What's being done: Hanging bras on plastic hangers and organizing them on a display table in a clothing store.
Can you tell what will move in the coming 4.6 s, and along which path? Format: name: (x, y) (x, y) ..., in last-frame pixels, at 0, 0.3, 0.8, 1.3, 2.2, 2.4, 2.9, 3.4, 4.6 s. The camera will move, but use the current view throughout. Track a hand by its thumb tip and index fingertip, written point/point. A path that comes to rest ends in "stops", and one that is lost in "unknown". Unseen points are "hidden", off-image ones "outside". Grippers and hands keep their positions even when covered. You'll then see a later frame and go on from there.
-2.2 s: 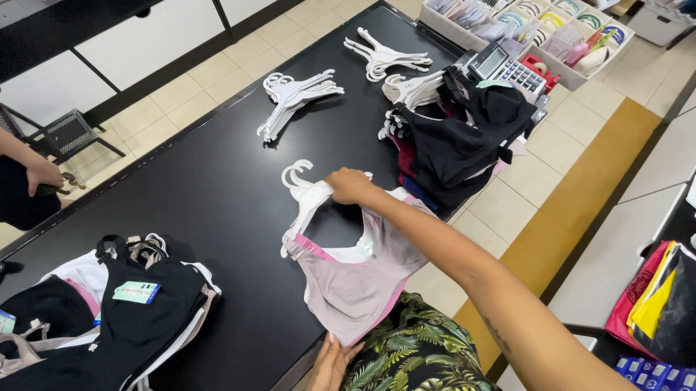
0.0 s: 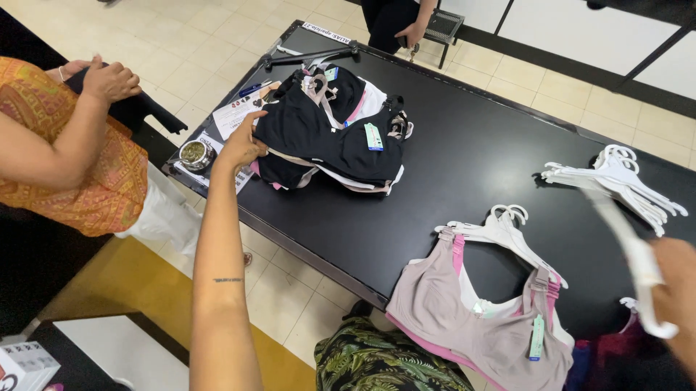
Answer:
white plastic hanger: hidden (423, 199) (423, 150) (385, 160) (643, 200) (611, 182) (581, 223) (447, 243) (388, 254)
black bra with green tag: (332, 141) (326, 135) (333, 105) (377, 86) (399, 155) (440, 194) (487, 262) (376, 259) (358, 271)
left hand: (272, 153)/(267, 118) (272, 122)/(280, 113) (275, 65)/(273, 51) (310, 10)/(318, 7) (240, 97)/(287, 99) (315, 144)/(343, 139) (417, 253)/(419, 240) (353, 234)/(358, 230) (359, 250)/(354, 240)

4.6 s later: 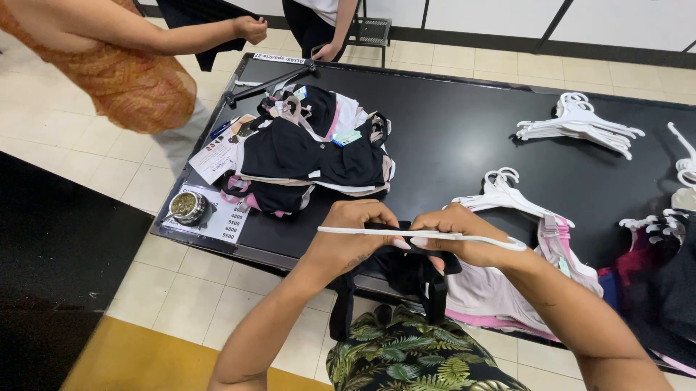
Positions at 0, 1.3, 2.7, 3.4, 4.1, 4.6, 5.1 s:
white plastic hanger: (435, 235) (505, 240) (560, 187) (499, 304) (511, 258) (610, 183) (568, 201)
black bra with green tag: (397, 266) (397, 260) (409, 220) (387, 276) (376, 248) (433, 181) (458, 210)
left hand: (405, 240)/(398, 232) (373, 242)/(375, 240) (335, 219)/(333, 214) (369, 272)/(327, 268) (332, 247)/(302, 241) (329, 174)/(333, 174) (380, 184)/(374, 175)
right hand: (413, 243)/(416, 257) (487, 273)/(467, 254) (507, 212)/(516, 202) (490, 317)/(472, 312) (514, 259)/(488, 262) (582, 177)/(582, 175) (594, 210)/(573, 193)

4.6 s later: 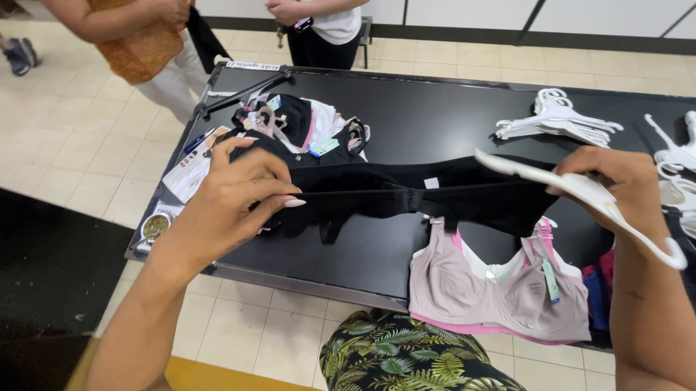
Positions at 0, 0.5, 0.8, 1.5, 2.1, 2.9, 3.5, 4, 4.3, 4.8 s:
white plastic hanger: (587, 190) (549, 205) (561, 275) (586, 324) (474, 195) (474, 202) (472, 207) (472, 206) (474, 207) (470, 210)
black bra with green tag: (405, 198) (436, 221) (472, 212) (460, 268) (458, 265) stops
left hand: (293, 198)/(297, 198) (353, 201)/(345, 192) (388, 217)/(391, 223) (387, 229)/(386, 220) (416, 196)/(416, 186) (430, 195)/(427, 183) (429, 199)/(425, 193) (429, 206)/(423, 189) (426, 201)/(418, 189) (423, 202)/(418, 200)
right hand: (559, 185)/(559, 181) (574, 212)/(553, 196) (583, 244)/(600, 278) (556, 316)/(554, 298) (485, 202)/(482, 204) (481, 208)/(480, 215) (478, 214)/(476, 220) (478, 213)/(475, 217) (479, 215)/(477, 221) (476, 219)/(473, 223)

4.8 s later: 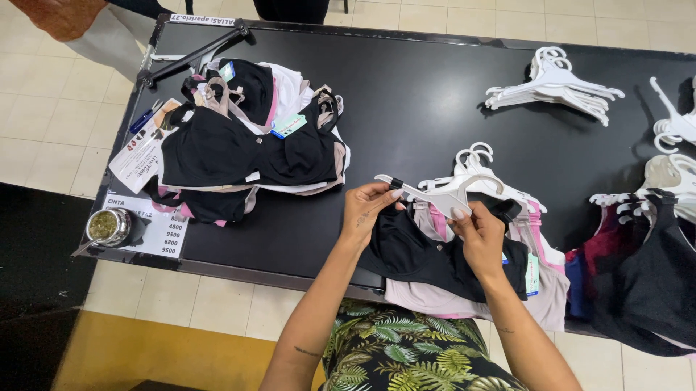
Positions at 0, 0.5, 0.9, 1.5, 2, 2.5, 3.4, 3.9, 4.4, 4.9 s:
white plastic hanger: (449, 199) (445, 200) (443, 205) (446, 199) (455, 180) (426, 148) (437, 217) (463, 218) (534, 171) (551, 46)
black bra with green tag: (437, 252) (437, 252) (439, 255) (436, 253) (434, 253) (438, 251) (448, 266) (463, 270) (496, 214) (489, 217)
left hand: (399, 191)/(394, 187) (397, 190)/(394, 188) (398, 193)/(397, 194) (393, 197)/(392, 187) (395, 190)/(380, 152) (402, 158)/(413, 160) (425, 221)/(438, 221) (438, 221)/(447, 220) (487, 195)/(499, 185) (508, 85)/(497, 86)
right hand: (456, 209)/(453, 213) (451, 209)/(447, 215) (452, 215)/(446, 219) (453, 205)/(446, 209) (462, 187)/(458, 192) (539, 173)/(545, 182) (513, 233)/(521, 214) (531, 261)/(541, 246) (560, 231)/(578, 213) (455, 218)/(452, 216)

